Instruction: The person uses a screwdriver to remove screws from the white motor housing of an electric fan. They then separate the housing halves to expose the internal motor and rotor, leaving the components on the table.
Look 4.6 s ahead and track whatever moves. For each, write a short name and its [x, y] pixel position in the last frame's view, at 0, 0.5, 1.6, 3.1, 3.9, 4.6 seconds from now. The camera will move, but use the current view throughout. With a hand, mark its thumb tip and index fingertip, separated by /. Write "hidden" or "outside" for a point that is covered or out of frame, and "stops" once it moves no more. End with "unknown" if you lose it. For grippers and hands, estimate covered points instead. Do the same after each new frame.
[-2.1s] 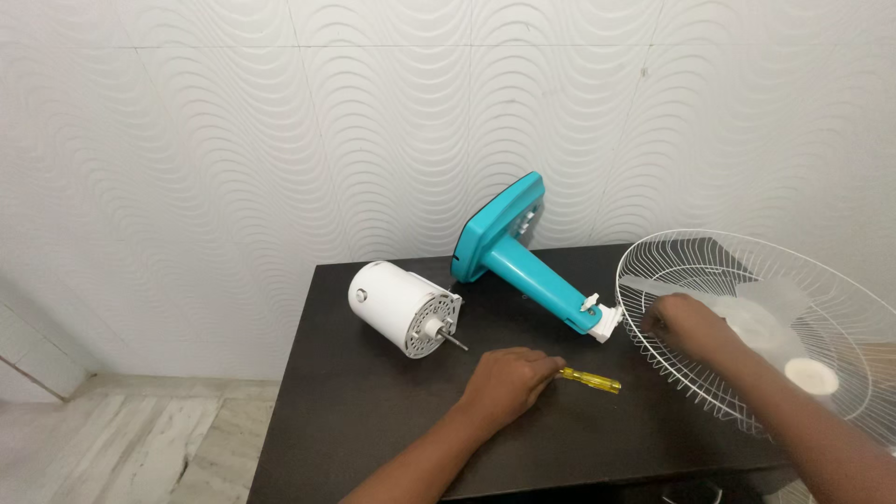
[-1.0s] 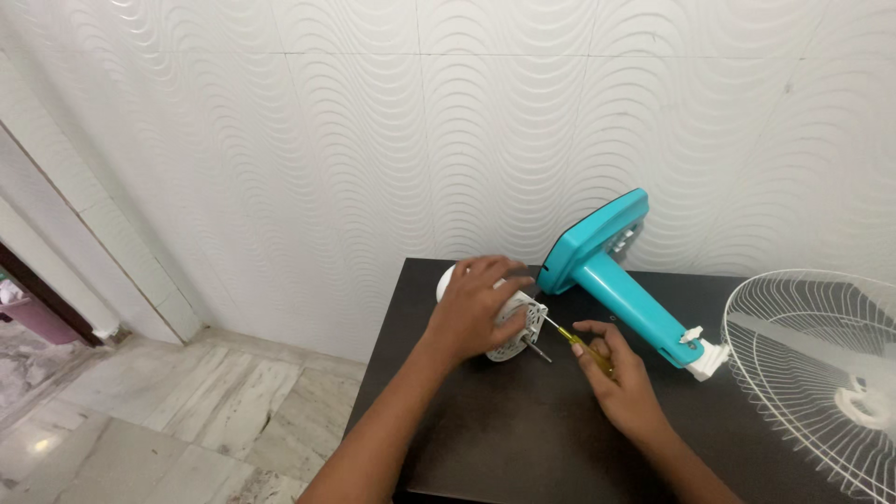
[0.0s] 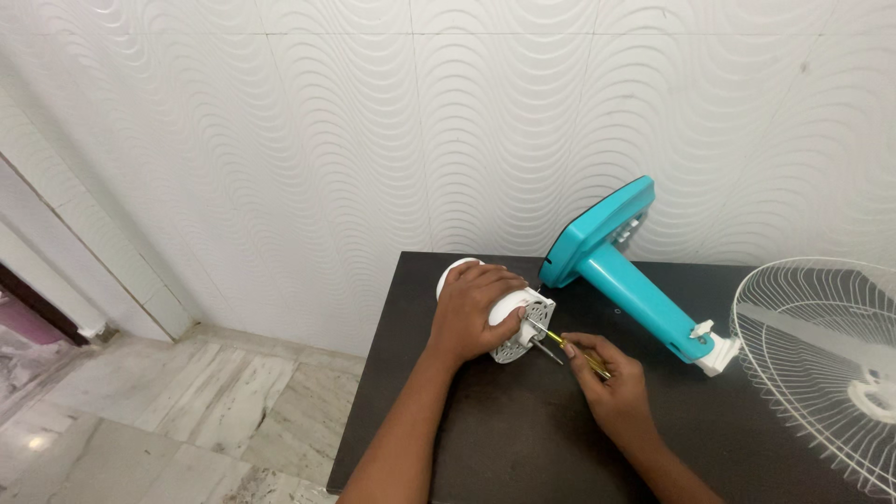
yellow-handled screwdriver: [570, 347] [574, 348] [576, 347] [571, 336] [572, 337] [591, 322]
right hand: [571, 354]/[565, 342] [568, 353]/[567, 337] [576, 350]/[570, 336] [565, 347]/[558, 322] [562, 342]/[567, 333] [572, 311]/[580, 313]

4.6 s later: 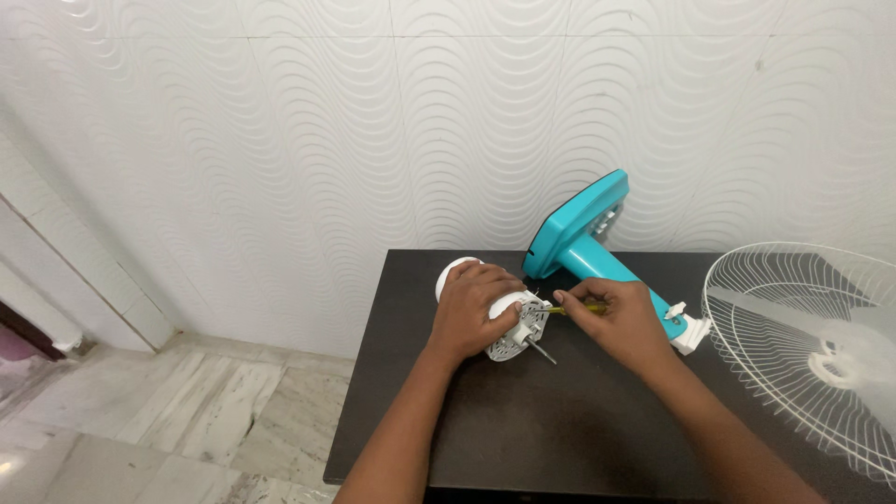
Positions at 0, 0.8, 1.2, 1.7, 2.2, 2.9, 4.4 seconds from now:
yellow-handled screwdriver: [574, 308] [570, 330] [567, 342] [567, 345] [563, 343] [563, 344] [563, 332]
left hand: [519, 309]/[520, 288] [517, 309]/[518, 290] [484, 274]/[485, 261] [521, 312]/[522, 293] [521, 311]/[526, 292] [522, 317]/[525, 293] [522, 302]/[527, 289]
right hand: [557, 298]/[564, 301] [562, 315]/[559, 313] [570, 346]/[557, 333] [570, 344]/[557, 334] [569, 344]/[558, 334] [558, 356]/[553, 336] [561, 334]/[563, 332]

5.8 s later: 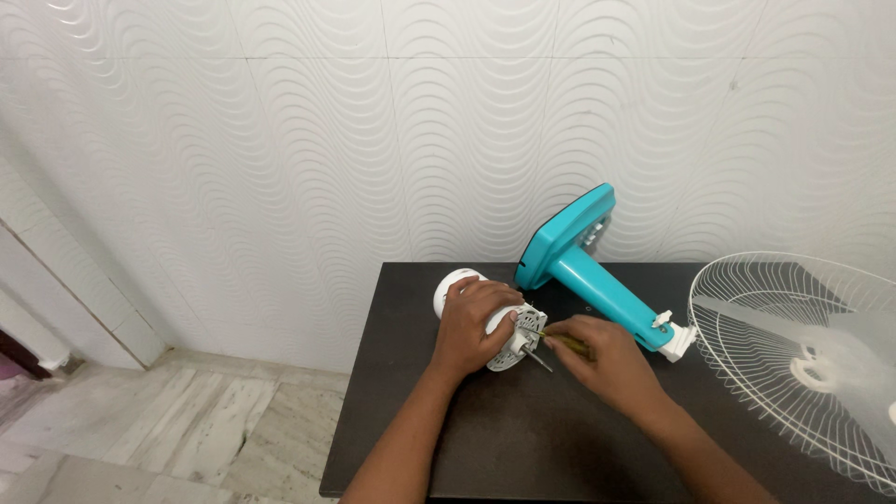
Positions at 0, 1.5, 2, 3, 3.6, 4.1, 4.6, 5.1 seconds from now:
white fan motor housing: [489, 318] [498, 325] [506, 328] [495, 316] [489, 315] [478, 312] [480, 312] [486, 313]
yellow-handled screwdriver: [560, 339] [553, 308] [568, 340] [553, 351] [574, 336] [557, 363] stops
left hand: [517, 314]/[521, 302] [517, 328]/[527, 315] [504, 299]/[511, 296] [468, 276]/[453, 255] [519, 372]/[540, 299] [510, 376]/[529, 292] stops
right hand: [548, 345]/[546, 332] [547, 267]/[570, 295] [573, 329]/[567, 336] [555, 360]/[551, 328] [578, 346]/[574, 343] [556, 366]/[553, 361] [553, 372]/[550, 350] [549, 373]/[546, 349]

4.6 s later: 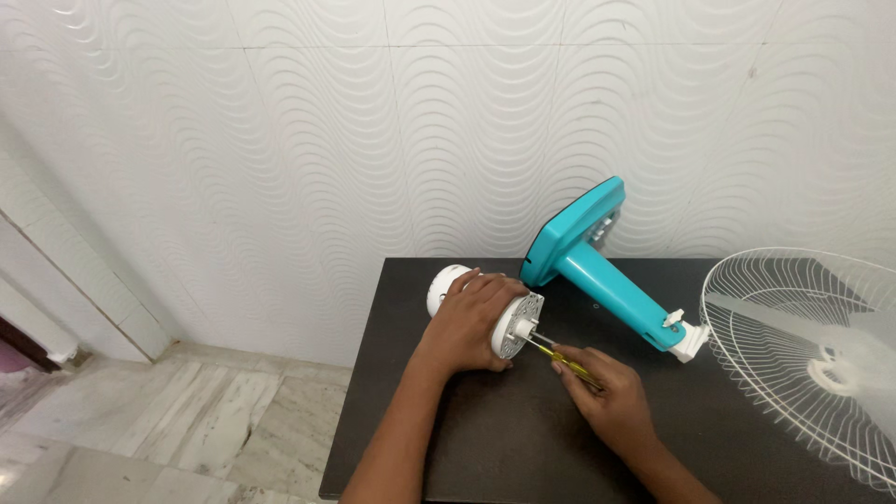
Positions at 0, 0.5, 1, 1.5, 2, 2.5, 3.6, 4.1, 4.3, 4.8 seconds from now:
yellow-handled screwdriver: [566, 363] [560, 362] [560, 362] [559, 361] [555, 364] [542, 352] [541, 353] [539, 355] [537, 353] [531, 351]
left hand: [509, 367]/[525, 292] [514, 369]/[532, 295] [516, 370]/[532, 295] [516, 369]/[533, 295] [516, 371]/[534, 295] [513, 369]/[531, 296] [512, 311]/[483, 266] [511, 325]/[485, 271] stops
right hand: [559, 372]/[556, 349] [555, 372]/[552, 348] [557, 370]/[554, 349] [556, 371]/[555, 349] [551, 370]/[553, 356] [557, 366]/[549, 344] [530, 357]/[536, 337] [526, 365]/[536, 338] [532, 367]/[532, 348] [536, 371]/[526, 350]

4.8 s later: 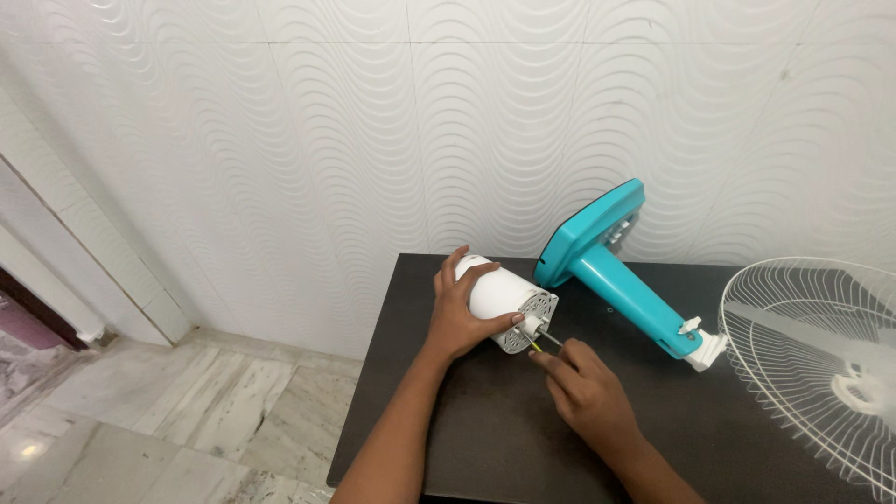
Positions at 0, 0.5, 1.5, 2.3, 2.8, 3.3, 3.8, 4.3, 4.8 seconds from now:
yellow-handled screwdriver: [542, 353] [553, 355] [555, 358] [554, 359] [558, 357] [543, 376] [579, 350] stops
right hand: [546, 373]/[537, 351] [546, 368]/[548, 336] [548, 365]/[545, 339] [550, 366]/[548, 345] [545, 368]/[556, 338] [549, 362]/[550, 349] [567, 351]/[574, 342] stops

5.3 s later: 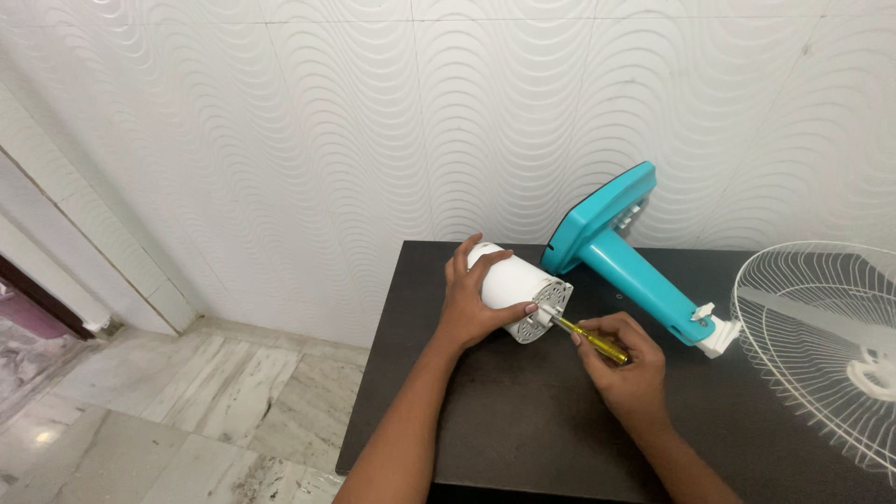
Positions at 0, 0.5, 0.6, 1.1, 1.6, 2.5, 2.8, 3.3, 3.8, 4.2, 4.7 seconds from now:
yellow-handled screwdriver: [585, 333] [573, 335] [563, 336] [549, 336] [553, 338] [550, 345] [552, 338] [549, 342] [577, 347] [689, 328] [850, 337]
left hand: [536, 314]/[511, 259] [528, 298]/[519, 263] [524, 295]/[519, 263] [524, 295]/[519, 263] [524, 295]/[519, 263] [523, 293]/[520, 261] [524, 292]/[520, 261] [525, 292]/[522, 261] [529, 293]/[524, 262] [573, 327]/[572, 296] [622, 389]/[613, 382]
right hand: [577, 338]/[582, 327] [554, 347]/[561, 331] [547, 348]/[555, 328] [545, 341]/[545, 325] [545, 342]/[545, 326] [540, 340]/[544, 325] [542, 345]/[544, 325] [538, 347]/[545, 327] [559, 338]/[570, 330] [663, 318]/[656, 303] [805, 337]/[811, 336]

